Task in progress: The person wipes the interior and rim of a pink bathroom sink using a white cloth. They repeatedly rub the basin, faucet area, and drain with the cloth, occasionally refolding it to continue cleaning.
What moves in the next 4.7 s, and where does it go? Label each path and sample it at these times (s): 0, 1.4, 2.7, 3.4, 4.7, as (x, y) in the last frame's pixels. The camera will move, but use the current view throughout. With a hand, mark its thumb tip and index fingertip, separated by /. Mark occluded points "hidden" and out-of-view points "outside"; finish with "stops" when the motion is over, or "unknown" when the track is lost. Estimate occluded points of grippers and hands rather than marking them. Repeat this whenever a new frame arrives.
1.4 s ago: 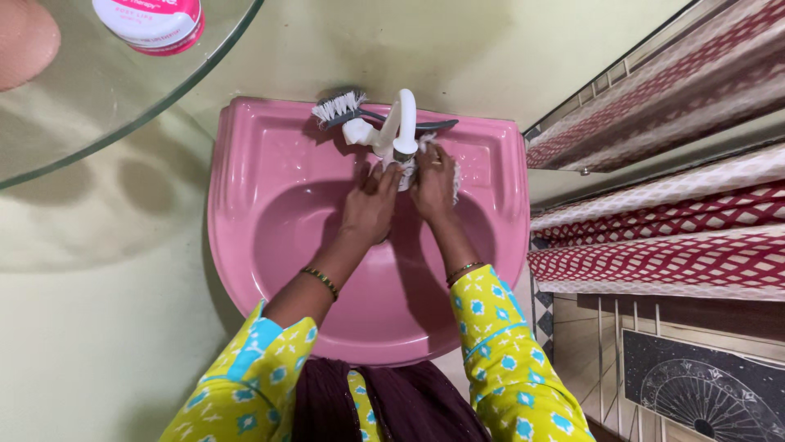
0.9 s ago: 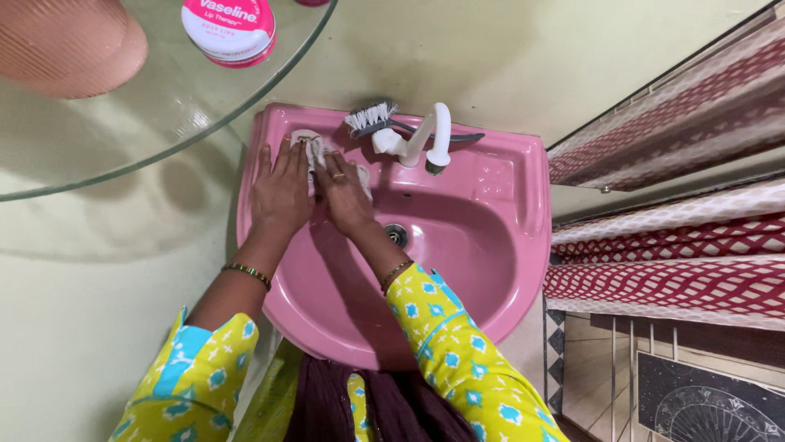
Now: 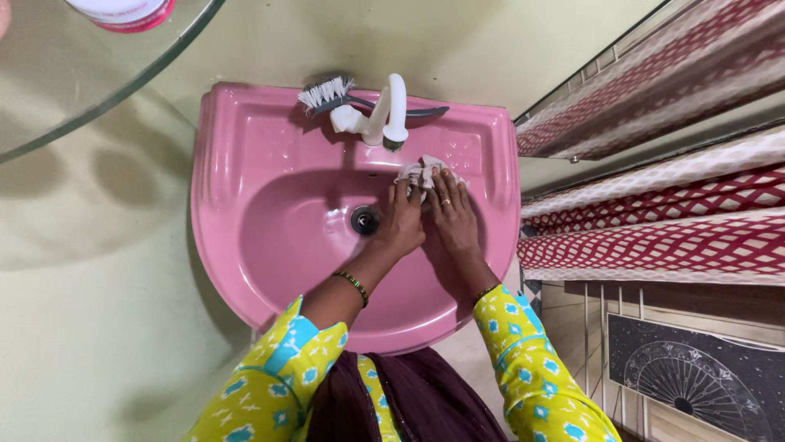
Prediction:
white cleaning cloth: (424, 177) (411, 205) (339, 262) (368, 222) (286, 200)
left hand: (417, 222)/(419, 182) (391, 233)/(401, 214) (314, 286)/(312, 274) (345, 252)/(349, 241) (279, 236)/(272, 228)
right hand: (437, 206)/(432, 185) (428, 198)/(421, 190) (353, 259)/(352, 250) (393, 219)/(385, 204) (295, 231)/(290, 202)

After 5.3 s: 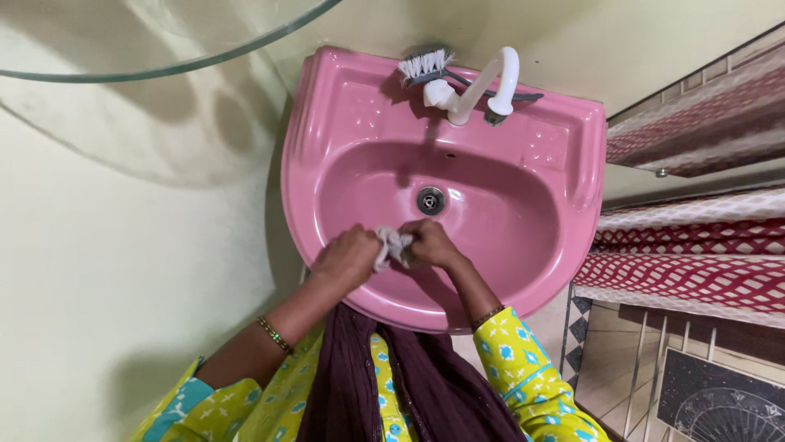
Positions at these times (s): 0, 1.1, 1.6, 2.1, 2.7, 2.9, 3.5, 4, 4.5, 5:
white cleaning cloth: (391, 246) (382, 284) (496, 305) (576, 275) (577, 245) (588, 218) (586, 224) (546, 276) (470, 292) (377, 260)
left hand: (366, 260)/(368, 250) (361, 290)/(367, 288) (473, 325)/(477, 320) (545, 284)/(554, 274) (559, 295)/(567, 256) (564, 269)/(576, 231) (561, 273)/(574, 230) (521, 328)/(533, 280) (433, 322)/(449, 301) (352, 278)/(362, 260)
right hand: (411, 247)/(394, 231) (392, 300)/(392, 286) (509, 328)/(502, 312) (589, 289)/(594, 277) (581, 272)/(591, 250) (589, 243)/(598, 223) (586, 245)/(597, 232) (551, 296)/(559, 281) (467, 330)/(470, 300) (379, 300)/(376, 269)

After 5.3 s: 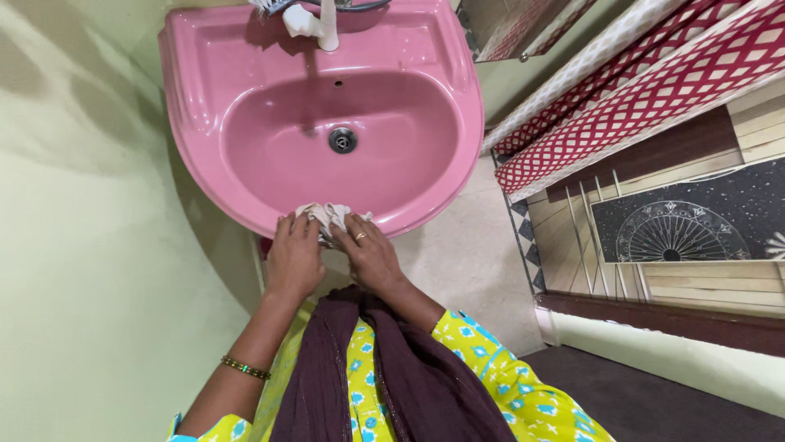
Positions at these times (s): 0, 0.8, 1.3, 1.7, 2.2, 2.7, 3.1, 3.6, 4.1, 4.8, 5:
white cleaning cloth: (326, 217) (451, 152) (474, 67) (454, 8) (455, 40) (463, 112) (457, 167) (400, 221) (390, 213) (452, 167) (457, 145)
left hand: (320, 249)/(314, 222) (463, 190)/(448, 166) (493, 93)/(466, 68) (468, 32)/(444, 11) (468, 67)/(443, 47) (481, 146)/(465, 121) (469, 205)/(452, 176) (408, 270)/(395, 231) (377, 262)/(375, 227) (439, 221)/(436, 179) (456, 199)/(446, 153)
right hand: (353, 250)/(335, 225) (467, 167)/(465, 142) (487, 80)/(491, 58) (457, 27)/outside (454, 49)/(469, 22) (473, 129)/(475, 102) (462, 189)/(467, 163) (407, 246)/(412, 226) (394, 233)/(413, 204) (457, 176)/(477, 149) (463, 151)/(479, 120)

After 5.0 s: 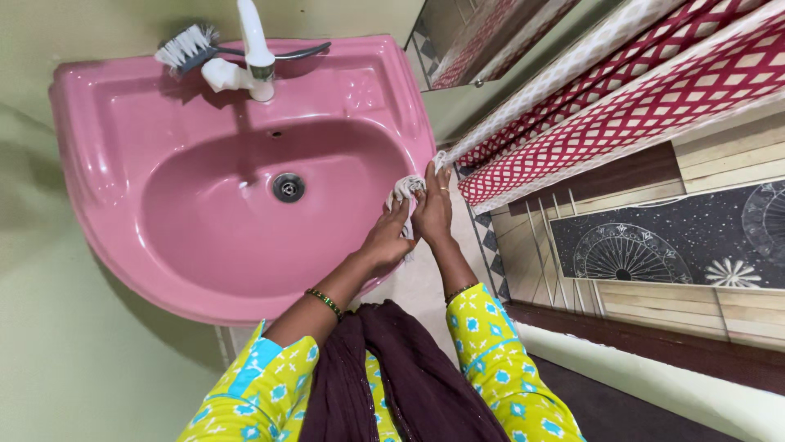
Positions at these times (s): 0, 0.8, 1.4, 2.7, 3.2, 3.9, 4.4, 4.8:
white cleaning cloth: (412, 188) (401, 184) (321, 254) (333, 202) (251, 214) (262, 245) (203, 159) (126, 177)
left hand: (413, 243)/(402, 195) (416, 238)/(392, 199) (312, 267)/(280, 280) (332, 251)/(319, 226) (253, 267)/(235, 244) (247, 274)/(241, 278) (195, 200)/(186, 196) (118, 220)/(115, 215)
right hand: (419, 192)/(433, 162) (410, 185)/(411, 148) (318, 265)/(320, 250) (350, 188)/(352, 164) (274, 206)/(281, 172) (280, 219)/(273, 222) (200, 131)/(218, 112) (143, 147)/(112, 116)

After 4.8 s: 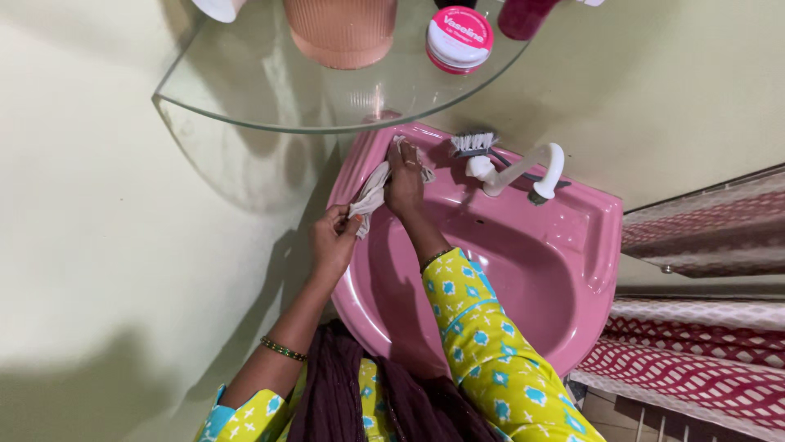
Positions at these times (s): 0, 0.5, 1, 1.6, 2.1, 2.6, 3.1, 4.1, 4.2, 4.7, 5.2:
white cleaning cloth: (377, 188) (357, 149) (386, 125) (362, 170) (336, 232) (369, 310) (364, 210) (399, 338) (420, 350) (529, 369) (531, 381)
left hand: (359, 216)/(357, 211) (321, 157)/(317, 141) (381, 139)/(384, 126) (351, 197)/(350, 171) (335, 262)/(339, 233) (363, 337)/(368, 311) (358, 230)/(366, 210) (383, 342)/(388, 334) (402, 355)/(408, 348) (523, 386)/(513, 369) (504, 397)/(527, 367)
right hand: (393, 172)/(394, 143) (406, 165)/(393, 137) (386, 159)/(387, 151) (366, 207)/(358, 174) (352, 277)/(344, 245) (378, 338)/(376, 323) (369, 224)/(372, 211) (412, 350)/(400, 339) (434, 362)/(420, 352) (548, 382)/(538, 369) (525, 410)/(536, 383)

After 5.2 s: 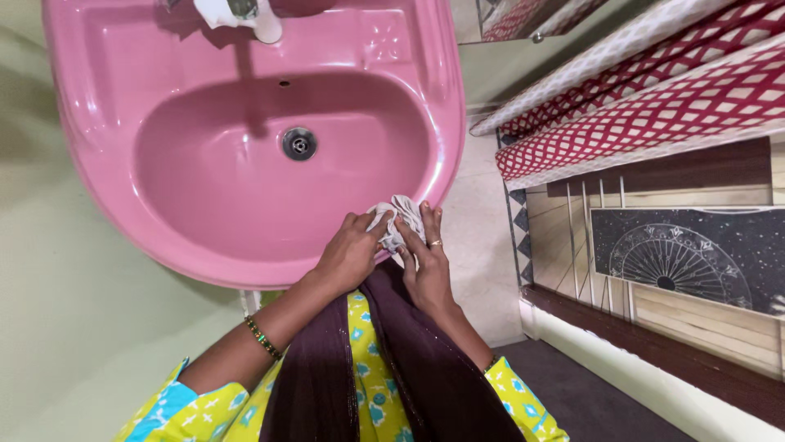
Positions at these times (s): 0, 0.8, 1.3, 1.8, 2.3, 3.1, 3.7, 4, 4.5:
white cleaning cloth: (397, 221) (439, 105) (433, 151) (392, 205) (338, 227) (424, 164) (420, 37) (410, 9) (419, 37)
left hand: (380, 249)/(390, 210) (459, 151)/(426, 104) (430, 217)/(417, 160) (367, 254)/(371, 205) (317, 287)/(319, 228) (412, 233)/(407, 171) (418, 99)/(398, 30) (408, 81)/(396, 10) (423, 122)/(410, 39)
right hand: (403, 250)/(397, 221) (444, 111)/(449, 101) (442, 175)/(433, 147) (386, 232)/(395, 202) (328, 261)/(349, 228) (409, 181)/(446, 147) (433, 61)/(446, 19) (417, 18)/outside (431, 50)/(441, 31)

